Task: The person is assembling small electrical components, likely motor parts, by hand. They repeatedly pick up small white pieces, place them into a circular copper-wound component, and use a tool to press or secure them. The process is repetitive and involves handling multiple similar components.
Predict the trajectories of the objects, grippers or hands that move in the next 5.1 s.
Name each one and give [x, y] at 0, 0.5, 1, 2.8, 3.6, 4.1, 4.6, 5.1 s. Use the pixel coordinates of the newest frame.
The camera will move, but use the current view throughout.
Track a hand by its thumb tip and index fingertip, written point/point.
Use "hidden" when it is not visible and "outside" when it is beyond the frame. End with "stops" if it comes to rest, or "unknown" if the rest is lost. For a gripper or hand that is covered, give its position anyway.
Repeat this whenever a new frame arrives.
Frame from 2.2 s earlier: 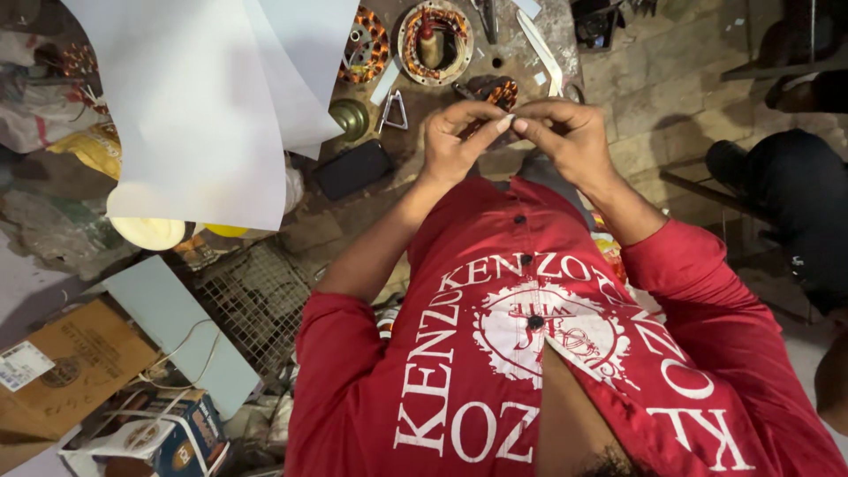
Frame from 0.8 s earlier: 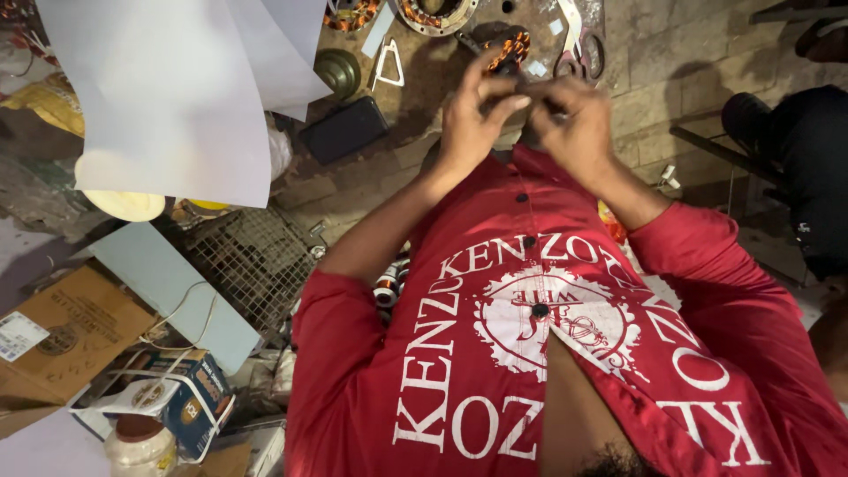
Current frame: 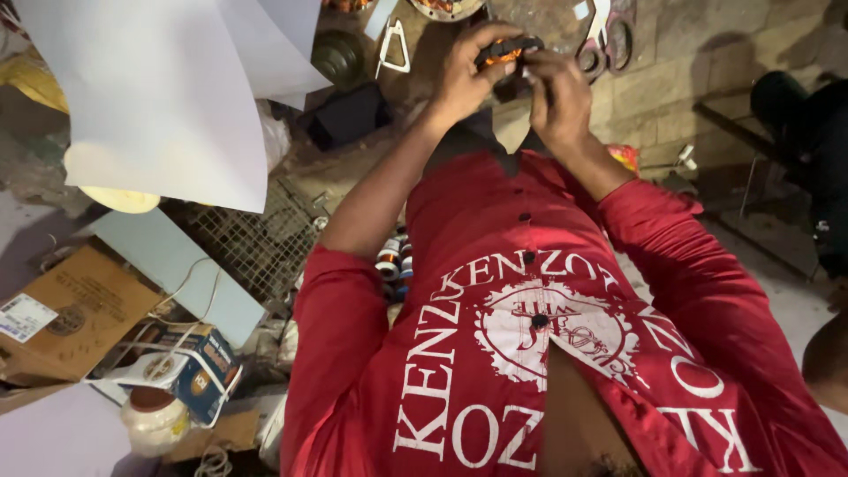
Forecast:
small copper-wound stator: [506, 53] [506, 64] [509, 48] [526, 75] [524, 92] [523, 73] [535, 61] [507, 87]
pink-handled scissors: [602, 19] [602, 19] [602, 19] [602, 19] [602, 19] [602, 19] outside [606, 15]
small white insulation piece: [526, 72] [533, 68] hidden [533, 68] [557, 66] [574, 64] [565, 49] [554, 32]
left hand: [512, 67]/[517, 31] [519, 71]/[525, 38] [505, 66]/[525, 32] [528, 80]/[527, 65] [528, 97]/[530, 69] [531, 70]/[537, 50] [550, 62]/[544, 25] [551, 43]/[557, 18]
right hand: [535, 73]/[536, 67] [545, 64]/[544, 62] [536, 80]/[527, 53] unknown

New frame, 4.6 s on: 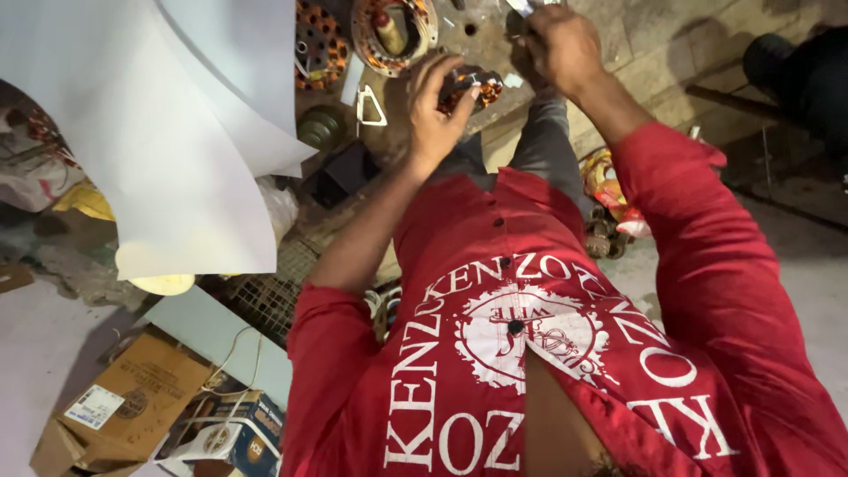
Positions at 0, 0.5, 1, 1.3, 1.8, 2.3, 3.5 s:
small copper-wound stator: [473, 90] [456, 118] stops
pink-handled scissors: [530, 16] [528, 37] [504, 106] [489, 116] [450, 128] [442, 68] [512, 44]
small white insulation piece: [489, 76] [471, 65] [481, 66] [464, 86] [427, 103] [419, 123] [467, 115]
left hand: [475, 89]/[459, 61] [470, 74]/[470, 53] [469, 76]/[474, 55] [456, 87]/[459, 69] [419, 109]/[419, 92] [409, 127]/[408, 110] [457, 121]/[454, 109]
right hand: [521, 42]/[524, 36] [539, 82]/[557, 41] [503, 179]/[515, 95] [491, 178]/[498, 102] [473, 191]/[460, 116] [470, 109]/[459, 69] [478, 117]/[472, 111]

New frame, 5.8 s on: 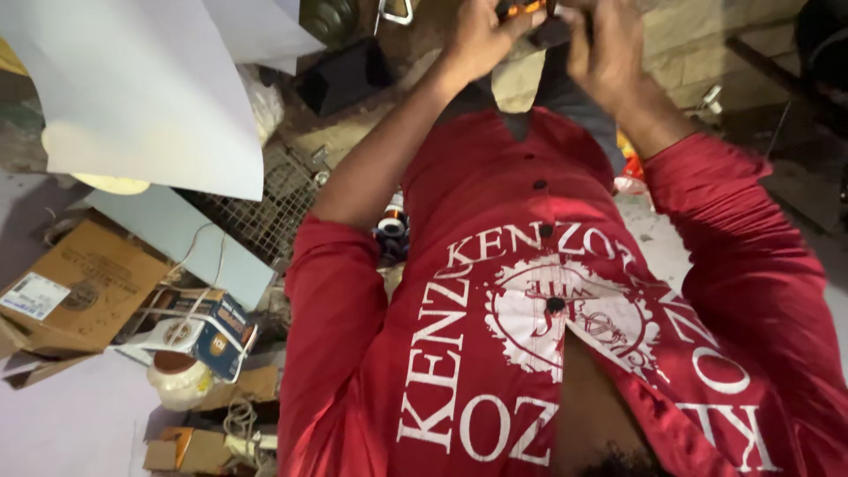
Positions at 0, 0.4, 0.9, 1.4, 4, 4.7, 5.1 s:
small copper-wound stator: hidden [504, 18] [515, 32] [511, 27] [543, 48] [527, 58] [520, 21]
small white insulation piece: [560, 11] [556, 18] [551, 27] [546, 36] hidden hidden hidden
right hand: [569, 18]/[567, 11] [545, 60]/[538, 40] [582, 32]/[572, 24] [558, 30]/[559, 27] [577, 52]/[574, 44] [563, 65]/[566, 53] unknown

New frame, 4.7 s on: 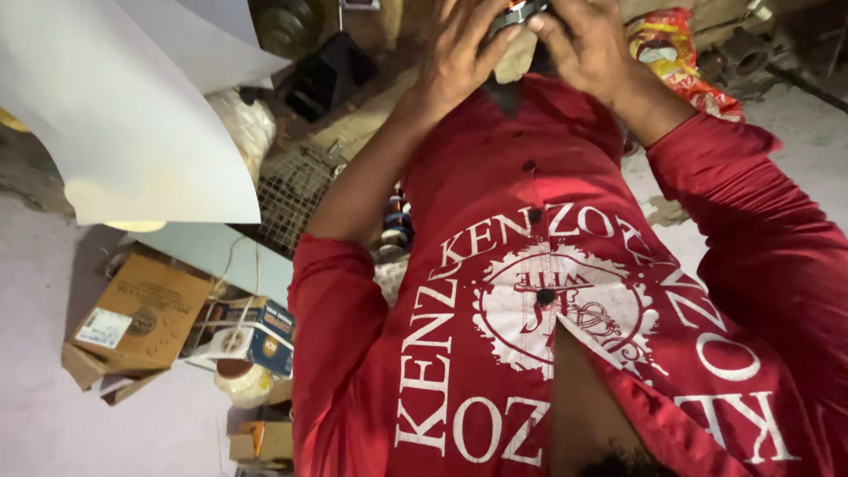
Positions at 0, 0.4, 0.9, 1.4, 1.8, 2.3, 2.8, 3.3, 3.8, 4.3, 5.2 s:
small copper-wound stator: [518, 13] outside outside outside stops
pink-handled scissors: hidden hidden hidden outside outside outside outside [608, 16] [573, 57] [550, 122] [552, 135]
small white insulation piece: hidden hidden hidden outside outside outside outside [496, 12] outside [510, 6] outside
left hand: [511, 28]/outside outside outside outside outside outside outside [490, 20]/outside outside [503, 16]/outside outside

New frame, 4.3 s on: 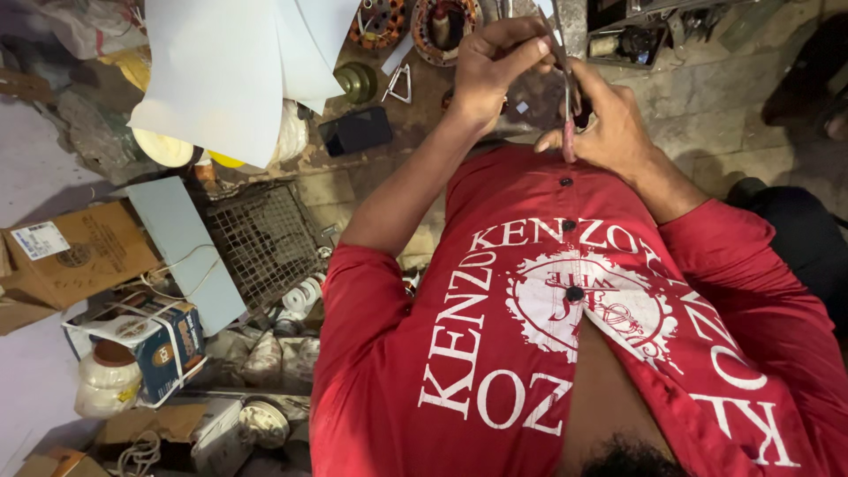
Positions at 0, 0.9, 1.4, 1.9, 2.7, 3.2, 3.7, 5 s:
small copper-wound stator: [453, 101] [453, 101] [453, 101] [453, 101] [453, 101] [453, 101] [453, 101] [538, 84]
pink-handled scissors: [566, 72] [569, 68] [579, 71] [616, 23] stops
small white insulation piece: [546, 44] [547, 37] [538, 40] [539, 74] [556, 82] [563, 86] [550, 80] [557, 91]
left hand: [541, 46]/[546, 31] [533, 43]/[539, 27] [530, 48]/[533, 33] [531, 80]/[532, 65] [544, 89]/[547, 75] [553, 95]/[548, 57] [544, 88]/[520, 44] [546, 97]/[548, 67]
right hand: [535, 150]/[563, 60] [535, 141]/[570, 56] [555, 119]/[582, 56] [550, 85]/[548, 69] [564, 86]/[561, 77] [569, 85]/[567, 81] [559, 87]/[557, 75] [563, 93]/[565, 85]

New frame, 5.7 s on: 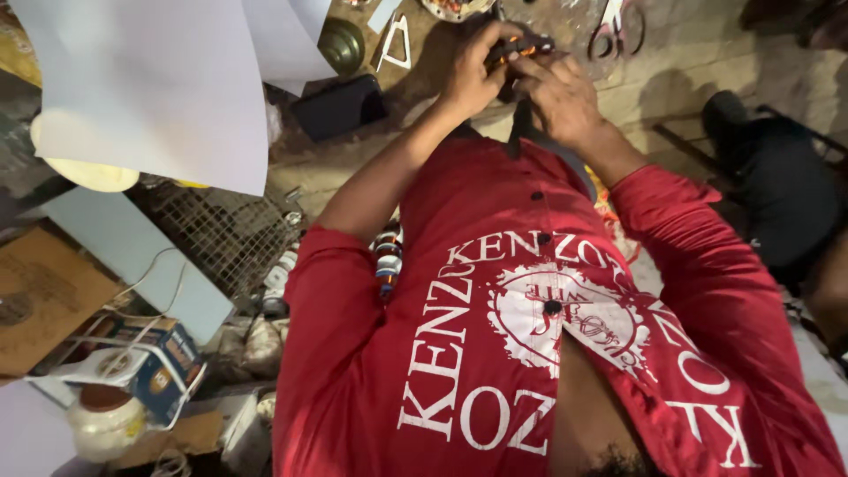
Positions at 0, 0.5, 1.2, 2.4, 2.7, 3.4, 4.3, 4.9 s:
small copper-wound stator: [517, 52] [508, 59] [511, 58] [523, 59] [529, 74] [522, 91] [517, 51] [546, 39]
left hand: [510, 57]/[517, 33] [508, 67]/[513, 30] [516, 67]/[515, 38] [525, 69]/[524, 42] [527, 86]/[534, 60] [524, 106]/[529, 80] [511, 55]/[505, 23] [550, 32]/outside
right hand: [534, 104]/[522, 84] [530, 77]/[526, 56] [544, 63]/[536, 56] [539, 61]/[544, 48] [541, 84]/[554, 46] [535, 100]/[540, 67] unknown

